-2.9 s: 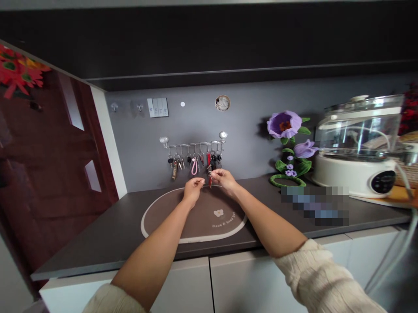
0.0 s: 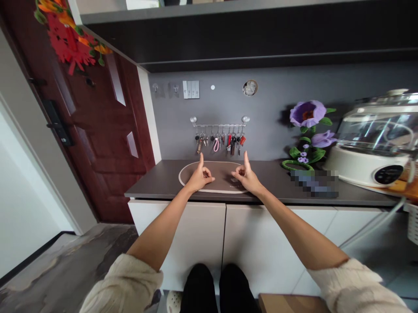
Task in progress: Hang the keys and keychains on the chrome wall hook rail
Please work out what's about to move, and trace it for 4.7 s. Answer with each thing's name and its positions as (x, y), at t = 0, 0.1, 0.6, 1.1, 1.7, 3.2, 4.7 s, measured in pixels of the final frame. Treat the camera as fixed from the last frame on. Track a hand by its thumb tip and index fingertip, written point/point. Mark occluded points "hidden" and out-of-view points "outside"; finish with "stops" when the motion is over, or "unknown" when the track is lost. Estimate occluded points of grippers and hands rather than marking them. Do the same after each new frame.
keys with orange-red tag: (242, 140) (242, 140) (243, 139) (241, 137) (249, 126) hidden hidden
keys with brass pendant: (199, 145) (199, 145) (198, 140) (205, 139) (206, 128) (196, 169) (196, 169)
silver keys on ring: (205, 141) (205, 141) (204, 139) (211, 139) (211, 131) (206, 167) hidden
small black-headed key set: (197, 138) (197, 138) (196, 139) (201, 137) (201, 128) (205, 166) (205, 166)
black-headed key: (212, 138) (212, 138) (212, 138) (213, 139) (215, 131) (208, 168) (208, 168)
pink loop keychain: (216, 144) (216, 144) (216, 144) (218, 146) (222, 143) hidden (212, 176)
single silver key on ring: (223, 139) (223, 139) (223, 139) (223, 139) hidden (222, 136) (216, 170)
red strap keychain: (229, 140) (229, 140) (229, 140) (228, 138) (235, 134) (230, 173) (230, 173)
black key bunch with strap: (237, 141) (237, 141) (238, 140) (235, 138) (242, 126) (228, 166) (228, 166)
left hand: (215, 179)/(201, 155) (214, 173)/(199, 152) (207, 141)/(196, 138) (218, 138)/(203, 137) (211, 131)/(202, 127) (200, 161)/(199, 163) (190, 147)/(188, 158)
right hand: (234, 174)/(245, 154) (233, 172)/(243, 152) (237, 139)/(250, 135) (227, 138)/(244, 136) (237, 128)/(247, 124) (223, 134)/(222, 135) (215, 140)/(216, 152)

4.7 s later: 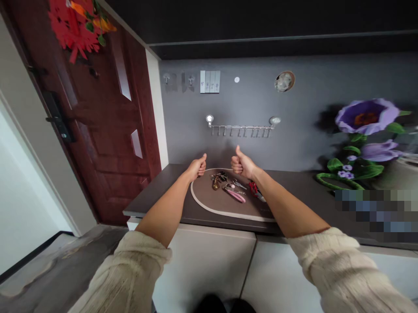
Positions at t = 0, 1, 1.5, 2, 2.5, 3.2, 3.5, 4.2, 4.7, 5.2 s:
silver keys on ring: hidden (213, 174) (211, 173) (212, 169) (213, 168) (213, 149) (214, 139) (213, 140) (213, 143) (212, 144)
left hand: (206, 153)/(203, 166) (212, 174)/(213, 176) (210, 167)/(210, 169) (211, 162)/(211, 164) (212, 161)/(213, 162) (206, 158)/(207, 160) (205, 159)/(207, 161) (205, 159)/(206, 161) (205, 160)/(206, 162) (210, 168)/(212, 168)
right hand: (238, 146)/(238, 162) (218, 173)/(215, 174) (218, 173)/(216, 174) (216, 167)/(214, 167) (216, 163)/(216, 165) (217, 144)/(217, 145) (217, 136)/(217, 134) (216, 139)/(215, 137) (216, 145)/(215, 143) (222, 162)/(220, 161)

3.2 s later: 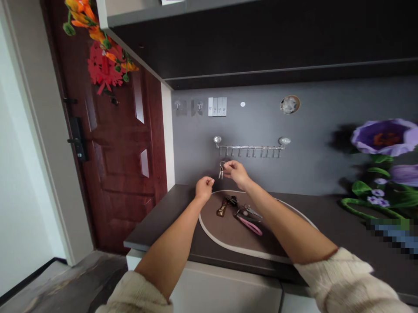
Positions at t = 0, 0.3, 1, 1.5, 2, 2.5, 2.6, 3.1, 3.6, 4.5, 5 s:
keys with brass pendant: (223, 208) (223, 208) (223, 208) (223, 208) (223, 208) (223, 208) (223, 208) (222, 207) (225, 203) (225, 195) (227, 183)
silver keys on ring: (221, 170) (222, 160) (221, 161) (221, 164) stops
left hand: (213, 180)/(215, 182) (213, 180)/(214, 183) (212, 181)/(214, 182) (212, 182)/(214, 183) (218, 191)/(220, 191) (219, 195)/(222, 195) (220, 195)/(222, 195) (222, 192)/(223, 193) (225, 189)/(225, 191) (224, 180)/(224, 182) (223, 175)/(223, 177)
right hand: (225, 165)/(225, 166) (225, 157)/(224, 155) (223, 159)/(223, 158) (223, 166)/(223, 164) (231, 185)/(229, 183) (227, 195)/(229, 198) (227, 196)/(228, 198) (225, 196)/(227, 195) (228, 187)/(229, 187) (228, 181)/(229, 182) (231, 173)/(232, 175)

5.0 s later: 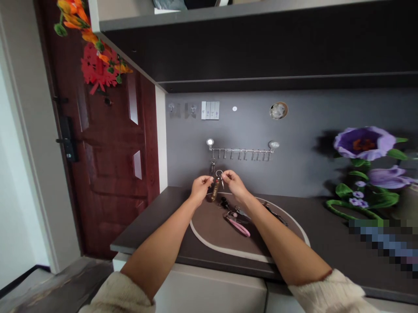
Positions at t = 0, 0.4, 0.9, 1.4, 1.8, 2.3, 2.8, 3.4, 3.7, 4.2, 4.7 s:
keys with brass pendant: (217, 185) (216, 172) stops
small black-headed key set: (223, 201) (223, 201) (223, 201) (223, 201) (223, 201) (223, 201) (223, 202) (220, 199) (220, 197) (221, 195) (221, 191)
left hand: (214, 177)/(214, 179) (212, 179)/(213, 181) (209, 179)/(210, 180) (209, 179)/(210, 181) (211, 180)/(211, 182) (216, 190)/(217, 190) (216, 197)/(217, 194) (217, 196)/(218, 193) (218, 194)/(220, 194) (221, 191)/(221, 192) (221, 187)/(220, 188)
right hand: (222, 175)/(223, 177) (223, 162)/(223, 162) (222, 161)/(221, 160) (222, 163)/(221, 163) (222, 168)/(222, 168) (227, 188)/(226, 187) (223, 202)/(226, 204) (222, 198)/(223, 198) (223, 194)/(222, 194) (222, 190)/(222, 189) (223, 188)/(224, 189)

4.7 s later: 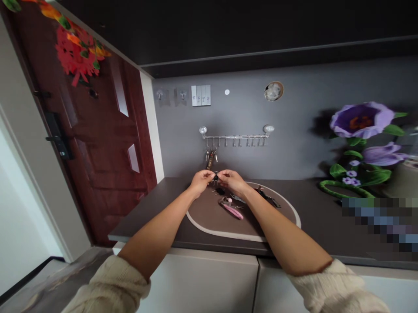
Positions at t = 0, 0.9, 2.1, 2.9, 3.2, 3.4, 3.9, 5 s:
small black-headed key set: (216, 178) (223, 152) (219, 154) stops
black-headed key: (220, 191) (220, 191) (220, 191) (220, 191) (220, 191) (219, 191) (219, 187) (226, 169)
left hand: (216, 175)/(215, 176) (214, 177)/(213, 177) (211, 176)/(212, 177) (214, 181)/(215, 181) (214, 185)/(216, 183) (214, 185)/(216, 183) (216, 186)/(218, 183) (219, 181)/(219, 182)
right hand: (217, 175)/(219, 176) (225, 149)/(226, 150) (222, 152)/(222, 151) (224, 182)/(224, 182) (223, 190)/(223, 192) (224, 191)/(223, 192) (222, 186)/(223, 188) (228, 162)/(227, 164)

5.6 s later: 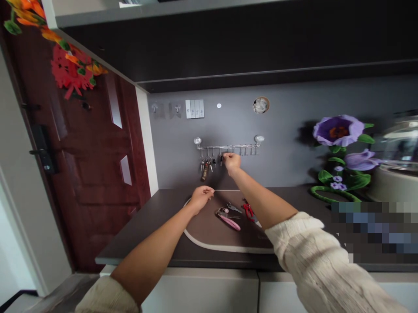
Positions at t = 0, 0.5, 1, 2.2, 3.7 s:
single silver key on ring: (234, 209) (234, 209) (234, 209) (231, 203) (230, 185)
left hand: (215, 191)/(215, 192) (214, 191)/(214, 192) (213, 193)/(213, 193) (227, 201)/(226, 202) (226, 190)/(224, 191)
right hand: (224, 154)/(222, 155) (224, 157)/(222, 157) (226, 162)/(223, 161) (232, 198)/(228, 196) (231, 180)/(231, 183)

